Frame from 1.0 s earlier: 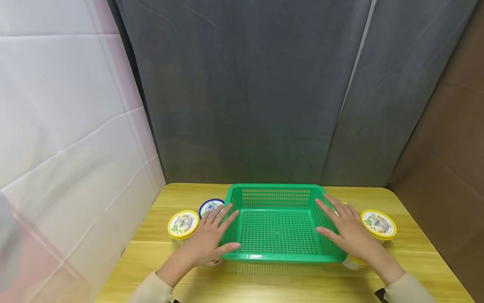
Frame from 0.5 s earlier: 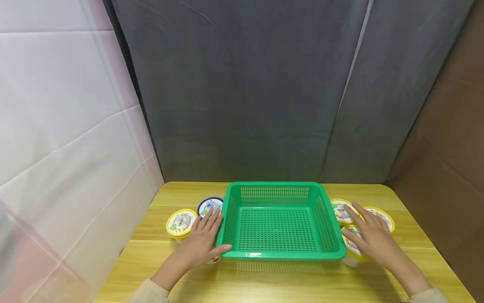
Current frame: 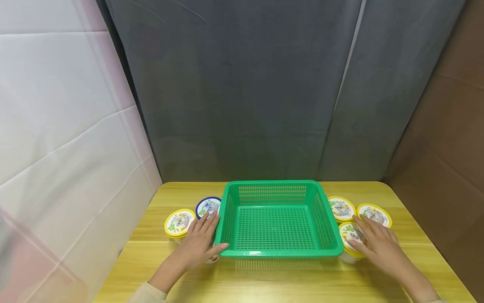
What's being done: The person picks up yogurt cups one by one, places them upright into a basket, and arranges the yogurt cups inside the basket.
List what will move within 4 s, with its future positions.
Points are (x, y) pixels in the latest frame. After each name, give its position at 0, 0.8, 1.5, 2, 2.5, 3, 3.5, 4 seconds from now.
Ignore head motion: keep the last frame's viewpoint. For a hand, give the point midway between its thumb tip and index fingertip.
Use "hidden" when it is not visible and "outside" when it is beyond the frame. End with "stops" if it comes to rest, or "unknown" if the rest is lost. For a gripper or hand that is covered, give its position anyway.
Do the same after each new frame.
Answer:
yogurt cup with yellow lid: (353, 241) (354, 241) (354, 242) (359, 240) (362, 233) (364, 223) (360, 210) (336, 204)
right hand: (338, 227) (338, 235) (340, 237) (346, 235) (349, 229) (351, 219) (348, 207) (323, 200)

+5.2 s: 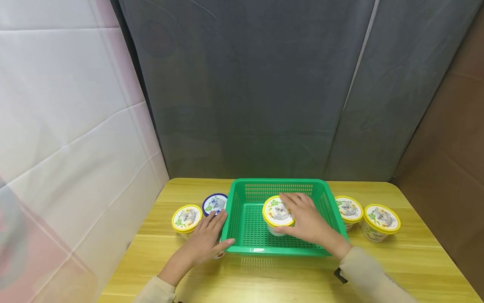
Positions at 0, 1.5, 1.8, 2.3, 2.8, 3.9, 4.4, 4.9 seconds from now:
yogurt cup with yellow lid: (278, 215) (251, 227) stops
right hand: (266, 211) (238, 223) (237, 224) (235, 225) (234, 225) (247, 217) (270, 206) (291, 200)

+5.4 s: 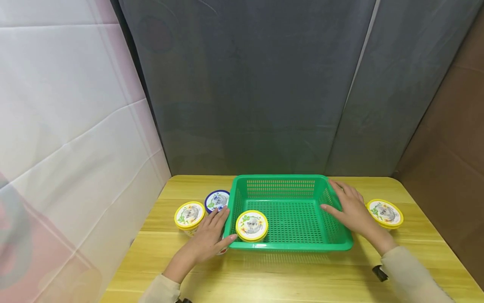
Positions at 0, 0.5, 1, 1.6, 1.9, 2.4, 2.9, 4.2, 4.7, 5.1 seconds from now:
yogurt cup with yellow lid: (349, 207) (349, 207) (349, 207) (349, 207) (349, 206) (349, 206) (349, 206) (353, 198) (355, 190) (353, 181)
right hand: (313, 192) (328, 188) (334, 191) (335, 196) (335, 198) (334, 201) (335, 201) (342, 193) (344, 185) (342, 177)

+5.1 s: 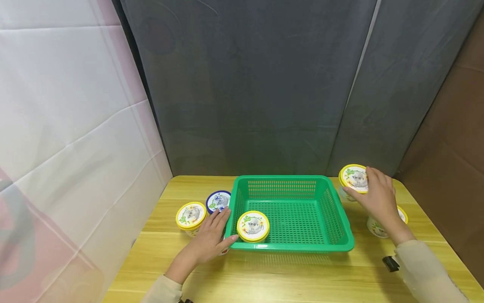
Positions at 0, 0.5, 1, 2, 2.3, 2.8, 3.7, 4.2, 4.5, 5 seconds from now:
yogurt cup with yellow lid: (354, 182) (338, 181) (315, 190) (289, 215) (286, 220) (285, 223) stops
right hand: (343, 177) (327, 177) (304, 186) (276, 210) (273, 215) (271, 219) (271, 221) stops

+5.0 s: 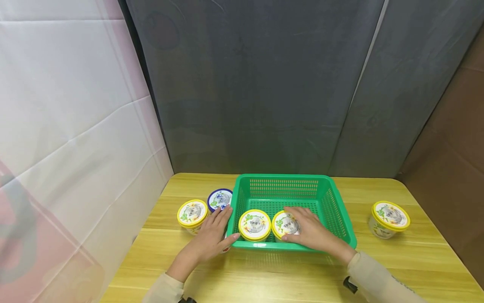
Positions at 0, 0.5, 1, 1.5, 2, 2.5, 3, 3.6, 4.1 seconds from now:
right hand: (271, 221) (271, 222) (272, 221) (283, 212) (303, 200) (326, 196) (346, 197) (362, 201) (371, 205)

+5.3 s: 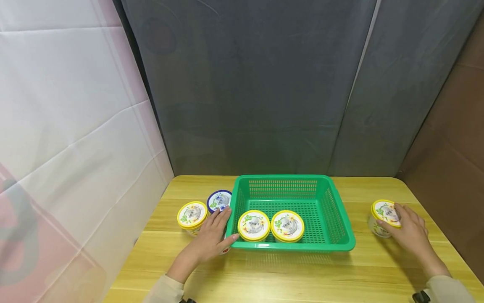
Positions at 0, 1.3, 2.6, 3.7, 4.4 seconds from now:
yogurt cup with yellow lid: (387, 218) (378, 203) (347, 189) (327, 213) (325, 219)
right hand: (375, 209) (368, 195) (337, 183) (313, 207) (311, 214)

